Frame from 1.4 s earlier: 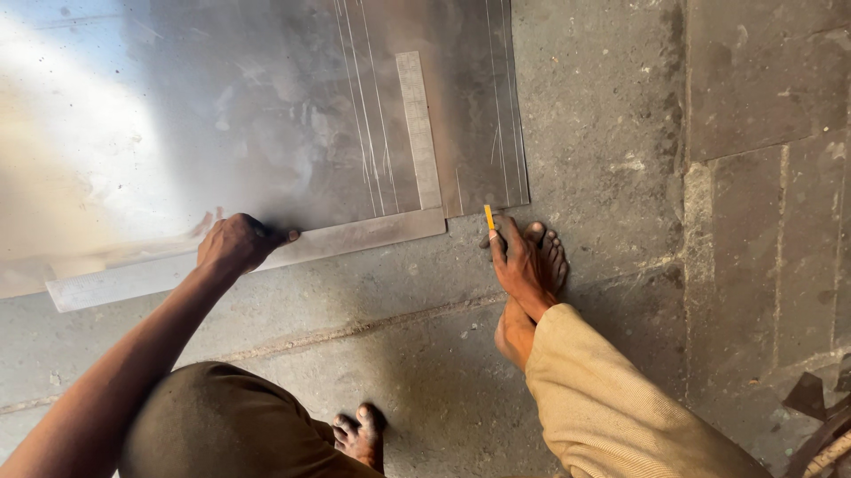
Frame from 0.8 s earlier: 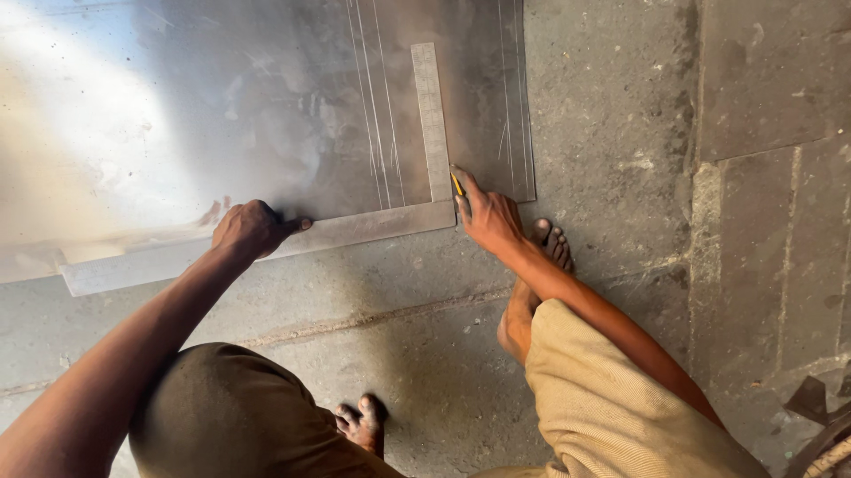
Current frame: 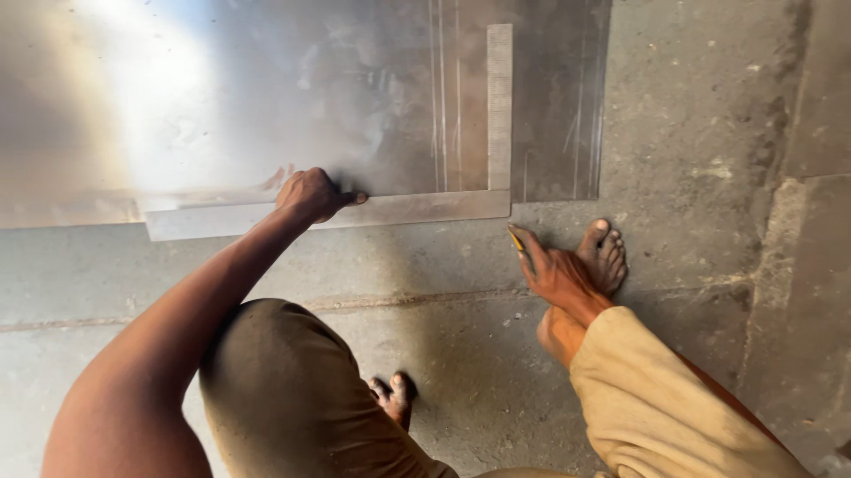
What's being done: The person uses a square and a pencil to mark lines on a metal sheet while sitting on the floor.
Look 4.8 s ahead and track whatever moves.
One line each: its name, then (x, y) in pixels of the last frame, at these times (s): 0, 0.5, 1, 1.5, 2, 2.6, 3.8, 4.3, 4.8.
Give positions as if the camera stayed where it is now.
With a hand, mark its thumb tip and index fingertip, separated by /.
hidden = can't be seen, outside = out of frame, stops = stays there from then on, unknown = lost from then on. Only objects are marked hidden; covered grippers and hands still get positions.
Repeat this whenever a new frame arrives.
L-shaped metal square: (403, 208) (399, 197) (392, 170) (391, 171) (387, 173) (383, 178) stops
short yellow pencil: (516, 240) (561, 207) (561, 203) (562, 192) (426, 178) (390, 239) (460, 209) (461, 209) (454, 205)
left hand: (364, 198)/(324, 211) (357, 189)/(326, 206) (341, 196)/(310, 156) (342, 172)/(313, 158) (334, 162)/(318, 158) (332, 163)/(318, 164) stops
right hand: (523, 254)/(520, 222) (559, 223)/(558, 221) (557, 220)/(557, 217) (569, 201)/(567, 185) (446, 190)/(444, 180) (398, 249)/(400, 241) (464, 221)/(471, 213) (465, 220)/(471, 216) (457, 218)/(461, 209)

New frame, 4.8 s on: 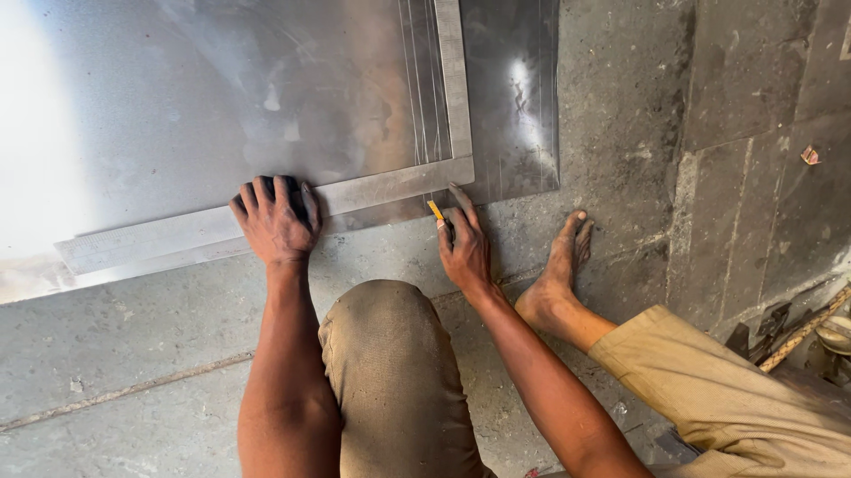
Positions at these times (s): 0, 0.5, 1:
short yellow pencil: (436, 211) (424, 218) (414, 225)
right hand: (441, 223)/(444, 214) (432, 229)/(433, 226) (424, 235)/(426, 227)

